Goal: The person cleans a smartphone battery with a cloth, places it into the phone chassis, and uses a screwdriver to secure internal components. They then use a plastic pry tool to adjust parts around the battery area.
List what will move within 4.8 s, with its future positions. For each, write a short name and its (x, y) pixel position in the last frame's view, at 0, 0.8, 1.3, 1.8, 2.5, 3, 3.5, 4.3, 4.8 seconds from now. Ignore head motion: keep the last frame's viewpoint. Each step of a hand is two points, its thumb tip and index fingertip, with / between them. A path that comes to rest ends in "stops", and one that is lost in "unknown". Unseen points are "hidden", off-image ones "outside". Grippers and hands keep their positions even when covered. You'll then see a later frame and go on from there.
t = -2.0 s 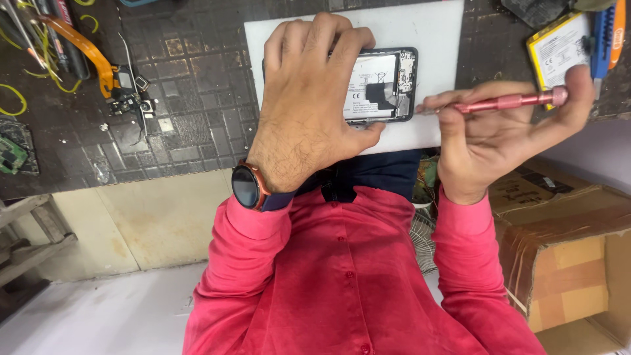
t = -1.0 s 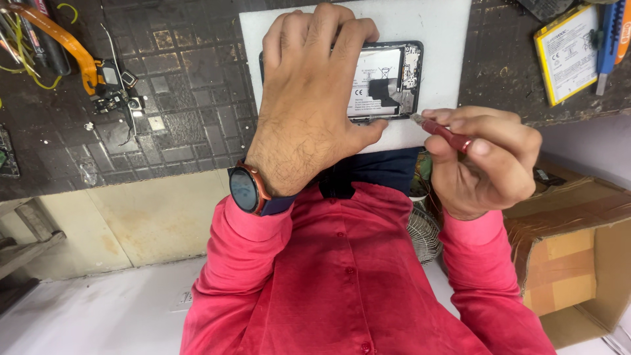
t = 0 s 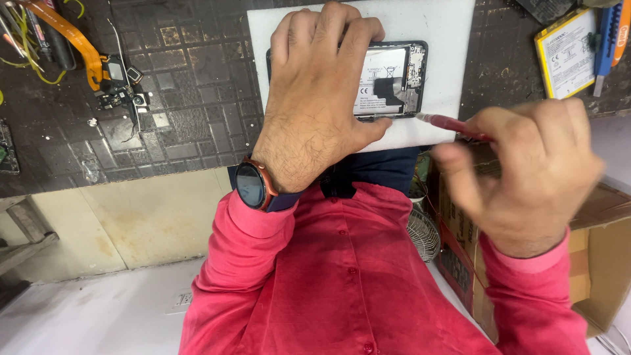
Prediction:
opened Vivo smartphone: (365, 82) (347, 86) (352, 76) (350, 80) (347, 79) (355, 71) (355, 71) (355, 71) (356, 77)
pink precision screwdriver: (454, 125) (463, 130) (452, 121) (471, 139) (456, 124) (478, 140) (511, 113) (510, 50) (511, 47)
left hand: (383, 118)/(373, 32) (373, 132)/(341, 38) (347, 131)/(313, 53) (346, 133)/(312, 53) (349, 132)/(315, 54) (395, 135)/(395, 115) (396, 123)/(395, 117) outside (434, 40)/(423, 29)
right hand: (447, 137)/(488, 128) (461, 136)/(474, 109) (471, 142)/(463, 120) (469, 154)/(489, 126) (464, 131)/(478, 116) (477, 142)/(512, 125) (519, 112)/(537, 104) (484, 52)/(573, 4) (489, 46)/(563, 2)

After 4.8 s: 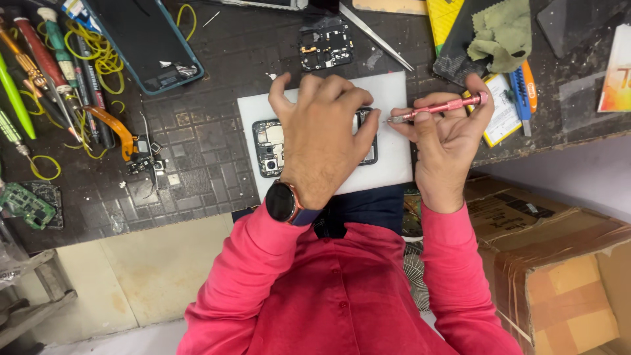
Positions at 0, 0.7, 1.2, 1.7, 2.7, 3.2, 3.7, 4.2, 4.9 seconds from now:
pink precision screwdriver: (439, 108) (438, 108) (435, 109) (436, 108) (410, 116) (392, 109) (385, 114) (387, 116) (396, 111)
right hand: (421, 109)/(469, 75) (413, 112)/(488, 79) (415, 109)/(486, 76) (409, 110)/(489, 78) (384, 117)/(432, 87) (401, 106)/(401, 84) (401, 105)/(392, 93) (396, 117)/(396, 101) (390, 121)/(393, 86)

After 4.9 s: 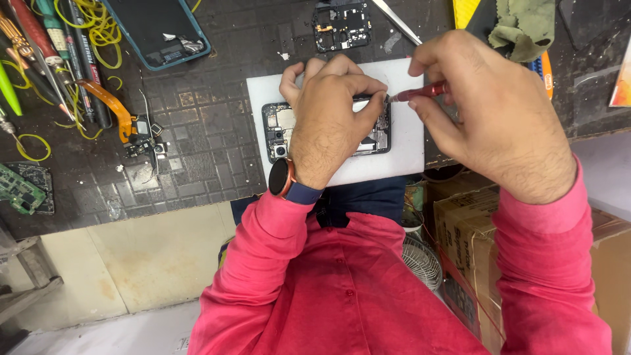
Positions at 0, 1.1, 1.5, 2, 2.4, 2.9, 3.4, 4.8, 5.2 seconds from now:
pink precision screwdriver: (422, 93) (473, 64) (460, 72) (463, 86) (467, 87) (457, 115) (449, 119) (430, 98) (434, 98)
right hand: (414, 104)/(422, 65) (484, 52)/(510, 46) (472, 44)/(500, 34) (441, 73)/(515, 47) (437, 71)/(517, 40) (421, 94)/(507, 78) (417, 97)/(501, 83) (433, 105)/(450, 66) (436, 103)/(453, 63)

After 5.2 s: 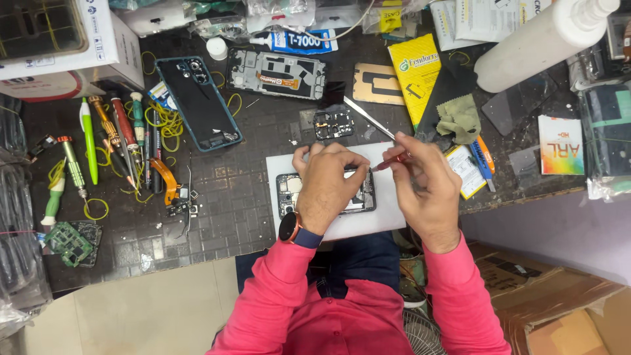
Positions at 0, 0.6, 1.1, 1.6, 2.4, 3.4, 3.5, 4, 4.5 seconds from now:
pink precision screwdriver: (392, 160) (411, 158) (407, 159) (409, 157) (411, 160) (415, 155) (415, 156) (416, 155) (406, 174)
left hand: (366, 169)/(367, 168) (365, 167)/(365, 167) (367, 168)/(365, 169) (362, 166)/(354, 168) (295, 127)/(291, 123) (351, 218)/(341, 160) (351, 218)/(342, 163) (349, 209)/(331, 162) (339, 211)/(316, 152)
right hand: (396, 164)/(398, 138) (408, 150)/(434, 115) (407, 147)/(427, 124) (416, 146)/(432, 128) (413, 149)/(430, 127) (426, 150)/(444, 132) (427, 149)/(444, 132) (429, 150)/(446, 133) (414, 158)/(419, 137)

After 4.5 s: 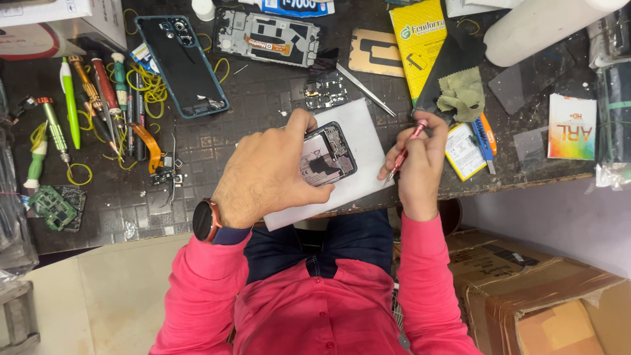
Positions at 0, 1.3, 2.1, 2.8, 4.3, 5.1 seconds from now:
opened Vivo smartphone: (311, 161) (313, 175) (283, 154) (292, 148) (287, 150) (287, 155)
pink precision screwdriver: (403, 153) hidden (371, 198) (330, 181) (406, 141) (412, 136)
left hand: (327, 188)/(305, 125) (320, 201)/(298, 145) (220, 150)/(313, 116) (238, 138)/(319, 114) (232, 148)/(313, 120) (231, 162)/(308, 125)
right hand: (412, 137)/(419, 114) (375, 189)/(359, 193) (347, 199)/(375, 171) (305, 185)/(314, 157) (402, 139)/(403, 121) (489, 156)/(502, 144)

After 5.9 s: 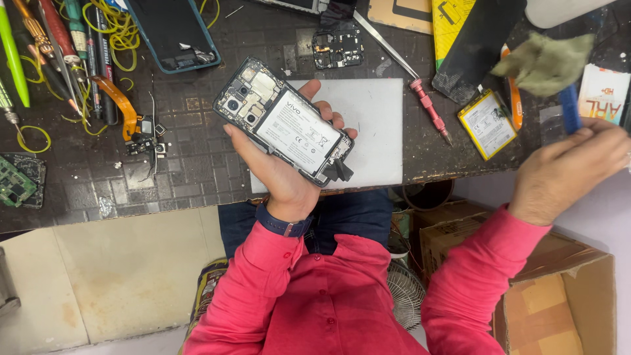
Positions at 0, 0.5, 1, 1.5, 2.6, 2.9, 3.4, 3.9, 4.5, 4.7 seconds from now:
blue utility knife: (572, 110) (573, 131) (576, 158) (452, 163) (401, 204) (428, 175) (397, 215) (402, 195) (420, 172) (421, 172)
olive green cleaning cloth: (544, 62) (531, 61) stops
left hand: (219, 128)/(315, 86) (220, 127)/(317, 85) (225, 128)/(322, 85) (220, 130)/(320, 88) (220, 137)/(316, 102) (217, 134)/(316, 104) (218, 132)/(313, 101) (219, 131)/(312, 102) (218, 129)/(307, 101) (218, 134)/(303, 102)

